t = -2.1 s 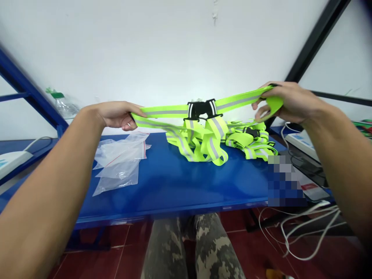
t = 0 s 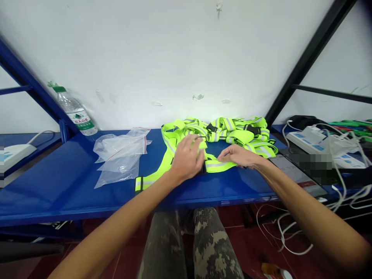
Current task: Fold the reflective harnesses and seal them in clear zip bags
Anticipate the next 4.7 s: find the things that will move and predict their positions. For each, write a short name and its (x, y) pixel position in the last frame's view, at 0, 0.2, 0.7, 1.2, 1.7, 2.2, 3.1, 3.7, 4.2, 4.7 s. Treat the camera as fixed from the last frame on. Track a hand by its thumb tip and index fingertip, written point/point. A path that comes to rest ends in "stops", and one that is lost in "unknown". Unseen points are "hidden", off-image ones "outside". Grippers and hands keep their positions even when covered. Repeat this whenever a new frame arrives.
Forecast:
neon yellow reflective harness: (183, 157) (183, 156) (190, 153) (191, 151) (189, 154) (187, 153) (182, 151) (181, 153) (186, 149) (187, 147)
left hand: (204, 152)/(204, 145) (216, 176)/(213, 160) (206, 167)/(215, 148) (196, 157)/(207, 146) (214, 170)/(215, 154) (216, 171)/(211, 166) (198, 170)/(196, 159) (161, 186)/(165, 150) (168, 141)/(163, 124) (199, 160)/(200, 157)
right hand: (214, 161)/(219, 163) (218, 169)/(222, 165) (239, 156)/(239, 157) (223, 161)/(233, 159) (228, 151)/(229, 150) (209, 158)/(218, 144) (200, 171)/(193, 157) (204, 171)/(186, 164) (201, 171)/(187, 164) (203, 173)/(200, 171)

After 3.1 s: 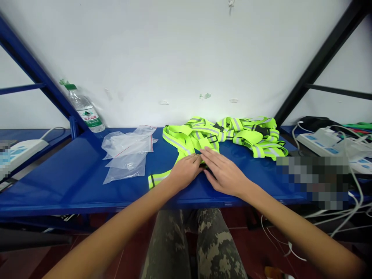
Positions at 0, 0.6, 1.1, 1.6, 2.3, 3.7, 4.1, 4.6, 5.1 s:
left hand: (205, 169)/(202, 159) (167, 184)/(171, 148) (175, 140)/(170, 122) (205, 159)/(206, 157) (209, 174)/(205, 160) (196, 159)/(194, 163) (195, 160)/(195, 159) (189, 157)/(188, 150) (201, 164)/(191, 155)
right hand: (207, 171)/(200, 157) (210, 171)/(192, 163) (207, 171)/(193, 163) (209, 173)/(207, 171) (212, 170)/(209, 161) (203, 156)/(207, 164) (202, 156)/(204, 160) (200, 179)/(198, 162) (200, 163)/(201, 163)

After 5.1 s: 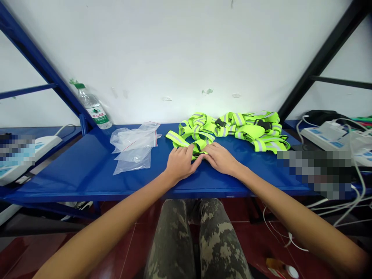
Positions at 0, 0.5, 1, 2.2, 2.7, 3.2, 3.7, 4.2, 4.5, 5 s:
neon yellow reflective harness: (192, 146) (193, 152) (194, 152) (199, 155) (199, 155) (200, 151) (200, 148) (197, 151) (194, 151) (192, 149)
left hand: (202, 156)/(193, 149) (196, 146)/(192, 149) (194, 146)/(190, 142) (196, 148)/(199, 144) (196, 148)/(196, 144) (195, 149)/(194, 151) (194, 138)/(191, 143) (192, 138)/(190, 142) (192, 138)/(190, 136) (192, 134)/(194, 135)
right hand: (202, 156)/(203, 156) (204, 144)/(205, 152) (203, 143)/(204, 149) (204, 144)/(202, 146) (200, 171)/(195, 153) (200, 158)/(196, 152) (199, 147)/(200, 146) (199, 143)/(199, 144) (195, 165)/(193, 151) (193, 154)/(195, 150)

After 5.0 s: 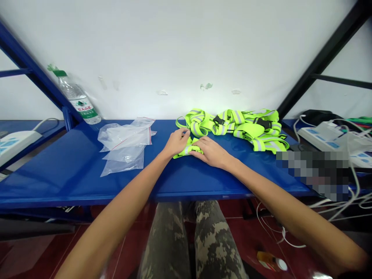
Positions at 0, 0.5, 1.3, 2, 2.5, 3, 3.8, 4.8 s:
neon yellow reflective harness: (188, 148) (195, 144) (196, 143) (187, 139) (184, 137) (189, 137) (199, 135) (200, 134)
clear zip bag: (140, 126) (140, 126) (140, 126) (140, 126) (137, 127) (136, 127) (152, 131) (164, 132)
left hand: (189, 132)/(191, 133) (200, 144)/(196, 137) (193, 128)/(189, 141) (179, 123)/(179, 125) (152, 130)/(153, 118) (147, 129)/(147, 121) (176, 136)/(177, 132) (183, 132)/(179, 122)
right hand: (190, 154)/(191, 150) (192, 140)/(194, 143) (191, 151)/(191, 134) (181, 146)/(182, 133) (183, 142)/(188, 129) (187, 141)/(192, 129) (198, 137)/(203, 127) (197, 135)/(201, 127)

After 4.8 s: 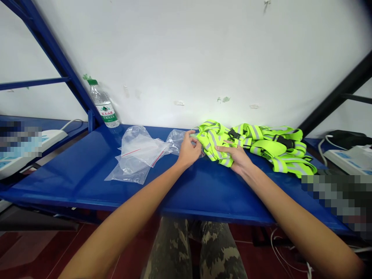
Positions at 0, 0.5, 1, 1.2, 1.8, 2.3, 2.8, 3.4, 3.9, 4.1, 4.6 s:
neon yellow reflective harness: (217, 147) (219, 153) (220, 154) (221, 152) (219, 148) (210, 146) (205, 143) (204, 142) (193, 145) (193, 145) (195, 151)
clear zip bag: (180, 142) (195, 126) (191, 138) (195, 137) (201, 135) (196, 138) (196, 139) (198, 140) (194, 145) (195, 145) (198, 152)
left hand: (199, 143)/(196, 132) (206, 147)/(210, 136) (212, 154)/(218, 141) (214, 156)/(221, 143) (215, 157)/(221, 143) (211, 153)/(215, 138) (211, 151)/(214, 135) (211, 150)/(214, 135) (213, 153)/(218, 136) (215, 155)/(222, 140) (223, 157)/(231, 142)
right hand: (215, 148)/(219, 139) (214, 156)/(216, 147) (215, 152)/(219, 143) (217, 151)/(220, 143) (220, 143)/(225, 141) (215, 149)/(214, 141) (210, 151)/(208, 144) (212, 152)/(212, 141) (210, 157)/(211, 150) (211, 158)/(212, 152) (217, 158)/(218, 149)

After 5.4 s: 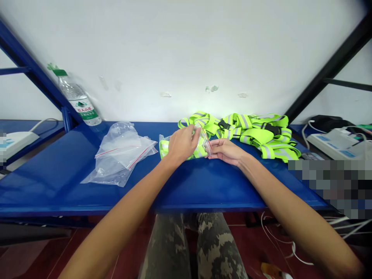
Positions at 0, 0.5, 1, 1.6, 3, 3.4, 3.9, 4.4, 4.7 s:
neon yellow reflective harness: (184, 147) (189, 148) (192, 150) (186, 148) stops
clear zip bag: (185, 146) (192, 146) (195, 149) (188, 148) stops
left hand: (200, 130)/(196, 134) (208, 129)/(202, 135) (215, 135)/(210, 140) (201, 127)/(198, 132) (205, 126)/(205, 131) (207, 131)/(205, 134) (203, 128)/(203, 132) (206, 132)/(206, 132) (206, 132)/(206, 133)
right hand: (206, 152)/(205, 148) (211, 144)/(210, 141) (207, 148)/(210, 143) (204, 142)/(206, 145) (204, 140)/(203, 146) (203, 139)/(204, 148) (204, 140)/(202, 144) (204, 142)/(205, 140) (204, 142)/(208, 139)

